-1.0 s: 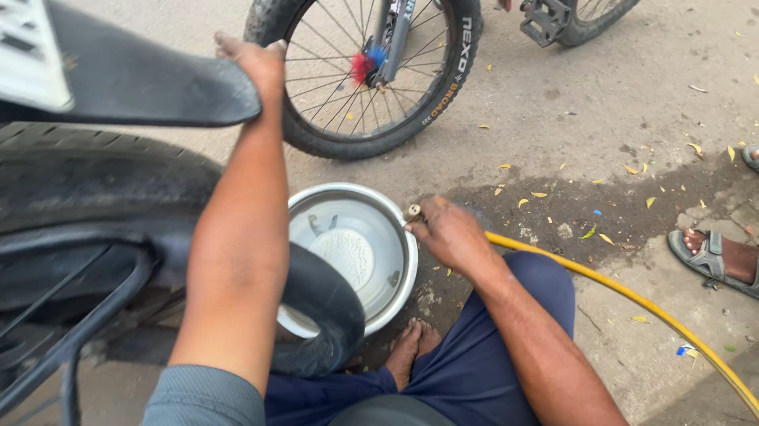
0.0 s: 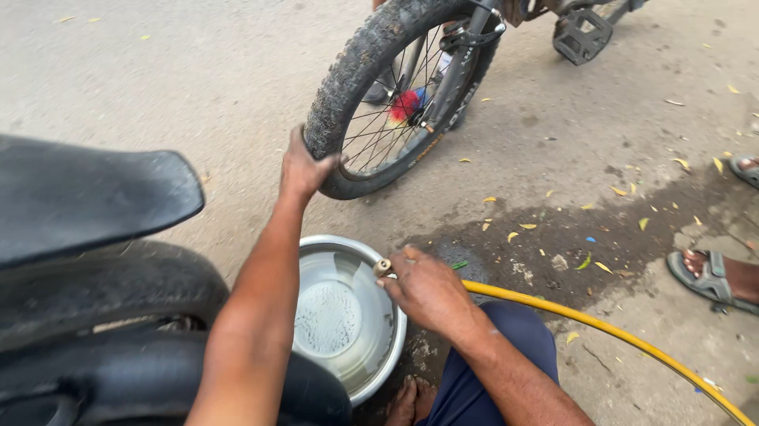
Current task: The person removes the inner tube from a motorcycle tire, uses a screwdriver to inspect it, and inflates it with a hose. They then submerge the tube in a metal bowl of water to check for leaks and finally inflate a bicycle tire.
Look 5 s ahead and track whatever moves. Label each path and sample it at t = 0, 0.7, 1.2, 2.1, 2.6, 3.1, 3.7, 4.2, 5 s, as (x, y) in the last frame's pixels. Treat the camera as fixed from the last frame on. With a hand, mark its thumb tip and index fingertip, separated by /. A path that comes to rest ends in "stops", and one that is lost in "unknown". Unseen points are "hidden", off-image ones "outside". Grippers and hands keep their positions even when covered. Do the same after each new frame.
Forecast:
yellow air hose: (599, 324) (630, 319) (619, 288) (531, 196) (485, 211) (468, 209) (473, 197) (492, 195) (494, 197)
bicycle with fat black tires: (409, 101) (420, 115) (443, 113) (426, 126) (406, 122) (392, 123) (400, 122) (399, 113) (403, 100)
left hand: (347, 157)/(304, 122) (375, 160)/(328, 124) (439, 78)/(404, 55) (428, 97)/(400, 99) (394, 98)/(365, 99) (377, 103)/(355, 105) (385, 96)/(359, 100) (370, 97)/(337, 76) (375, 98)/(343, 79)
right hand: (381, 283)/(391, 267) (386, 293)/(392, 278) (398, 279)/(406, 266) (463, 163)/(470, 137) (398, 158)/(401, 140) (392, 165)/(393, 153) (404, 158)/(406, 154) stops

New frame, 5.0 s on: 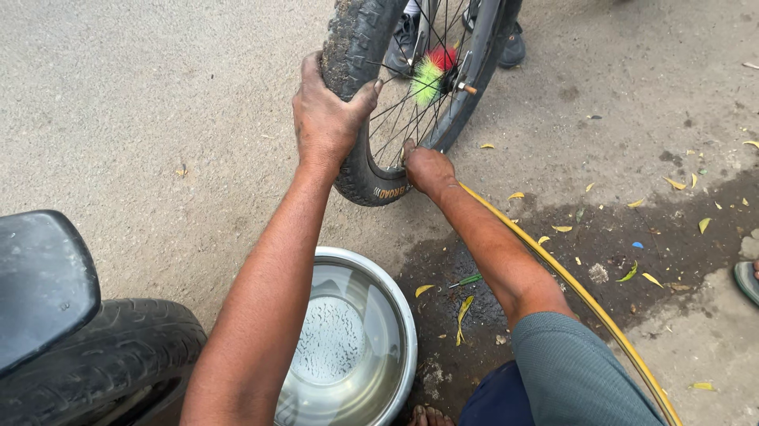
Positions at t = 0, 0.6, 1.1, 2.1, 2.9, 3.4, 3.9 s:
yellow air hose: (569, 279) (576, 280) (577, 282) outside outside outside outside
bicycle with fat black tires: (415, 85) (418, 84) (411, 88) (416, 70) (386, 159) stops
black rubber inner tube: outside outside outside outside outside (217, 392) outside
left hand: (375, 85)/(331, 57) (376, 87)/(324, 55) (364, 89)/(313, 60) (352, 100)/(292, 78) outside outside outside
right hand: (411, 156)/(412, 145) (416, 159)/(414, 140) (411, 159)/(410, 142) (565, 341)/(577, 339) (667, 99)/(594, 106) (526, 217)/(543, 189) (584, 345)/(606, 321)

